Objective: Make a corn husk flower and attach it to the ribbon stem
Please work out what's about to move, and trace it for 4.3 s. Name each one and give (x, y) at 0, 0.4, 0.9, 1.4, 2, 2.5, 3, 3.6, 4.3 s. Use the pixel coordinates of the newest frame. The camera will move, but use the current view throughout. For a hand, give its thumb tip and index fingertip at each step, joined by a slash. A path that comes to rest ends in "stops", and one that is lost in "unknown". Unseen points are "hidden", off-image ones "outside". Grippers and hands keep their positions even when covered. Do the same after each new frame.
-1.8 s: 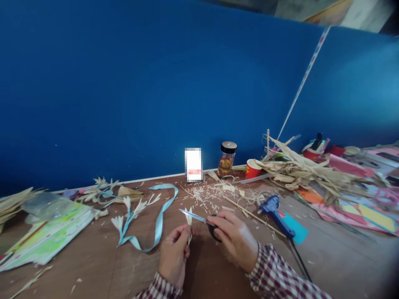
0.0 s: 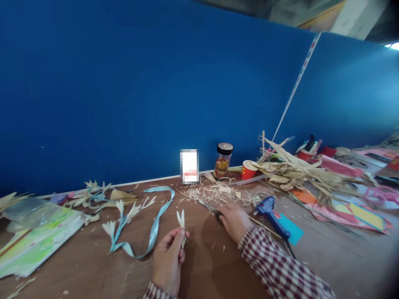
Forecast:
small corn husk flower: (181, 223) (182, 223) (197, 230) (203, 232) (200, 223) (200, 222) (201, 222) (202, 221) (194, 226)
left hand: (185, 229)/(185, 231) (185, 230)/(186, 232) (197, 236)/(197, 240) (199, 237)/(204, 244) (200, 238)/(202, 244) (199, 236)/(202, 247) (201, 236)/(204, 243) (193, 233)/(192, 228) (196, 234)/(197, 230)
right hand: (223, 217)/(216, 212) (219, 223)/(212, 219) (200, 224)/(197, 230) (203, 223)/(204, 229) (206, 218)/(201, 221) (199, 231)/(197, 235) (200, 228)/(198, 234) (199, 228)/(200, 233) (194, 240)/(196, 243)

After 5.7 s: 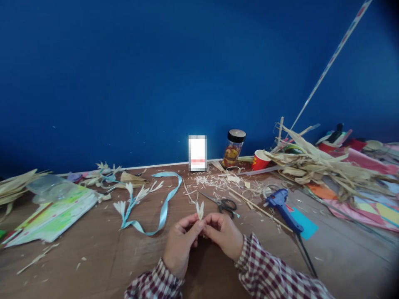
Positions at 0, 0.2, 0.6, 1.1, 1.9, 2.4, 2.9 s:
small corn husk flower: (200, 214) (199, 215) (201, 213) (198, 213) (181, 209) (189, 218) (179, 214)
left hand: (203, 222)/(203, 217) (202, 221)/(202, 225) (205, 222)/(204, 216) (202, 220)/(204, 225) (189, 216)/(189, 216) (197, 227)/(198, 220) (188, 221)/(186, 221)
right hand: (201, 226)/(202, 232) (200, 228)/(203, 234) (201, 224)/(202, 228) (200, 225)/(203, 232) (233, 262)/(229, 259) (197, 237)/(198, 242) (210, 248)/(212, 254)

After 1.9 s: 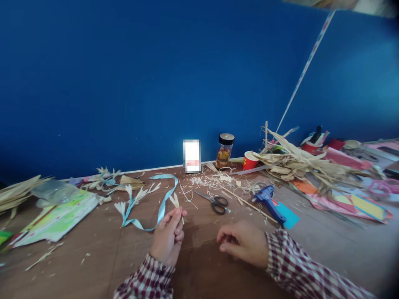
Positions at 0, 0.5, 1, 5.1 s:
small corn husk flower: (176, 204) (183, 211) (174, 208) (188, 220)
left hand: (183, 209)/(183, 211) (190, 217)/(191, 213) (182, 213)/(180, 214) (191, 224)/(191, 228)
right hand: (222, 247)/(219, 246) (190, 226)/(191, 231) (202, 236)/(204, 242) (214, 197)/(211, 196)

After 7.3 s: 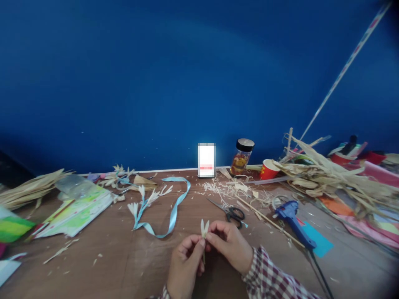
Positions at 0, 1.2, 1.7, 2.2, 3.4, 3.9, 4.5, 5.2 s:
small corn husk flower: (204, 233) (203, 231) (204, 229) (205, 230) (199, 229) (190, 228) stops
right hand: (205, 233)/(206, 240) (206, 231)/(206, 237) (205, 233)/(206, 235) (209, 229)/(204, 234) (208, 229)/(205, 232) (177, 192)/(176, 192) (171, 187)/(170, 187) (175, 180)/(174, 181)

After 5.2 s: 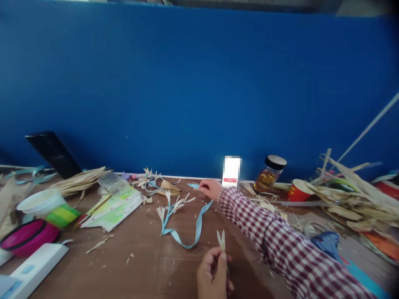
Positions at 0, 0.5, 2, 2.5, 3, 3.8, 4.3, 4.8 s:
small corn husk flower: (222, 244) (224, 244) hidden hidden hidden (218, 228) stops
blue hot glue gun: (327, 243) (327, 243) (338, 253) (345, 253) (388, 249) (267, 232) (262, 237) (256, 247)
single corn husk petal: hidden (239, 232) (233, 241) stops
right hand: (201, 189)/(200, 190) (245, 226)/(239, 229) (349, 272)/(347, 261) (358, 274)/(358, 262) outside/(397, 263) (279, 258)/(269, 256) (277, 249)/(256, 252) (270, 265)/(252, 261)

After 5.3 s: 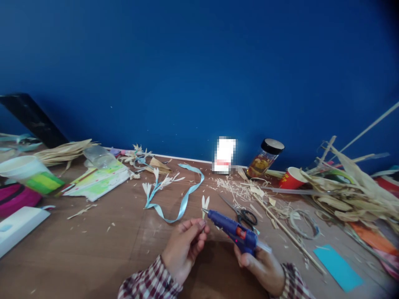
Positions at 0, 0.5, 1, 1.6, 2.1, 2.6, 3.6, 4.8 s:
blue hot glue gun: (236, 231) (235, 232) (235, 232) (236, 231) (234, 232) (234, 233) (235, 233) (321, 239)
right hand: (243, 256)/(240, 260) (241, 260)/(239, 259) (241, 260)/(239, 259) (243, 260)/(239, 258) (242, 260)/(238, 260) (242, 261)/(240, 264) (242, 261)/(240, 263) (333, 258)/(329, 243)

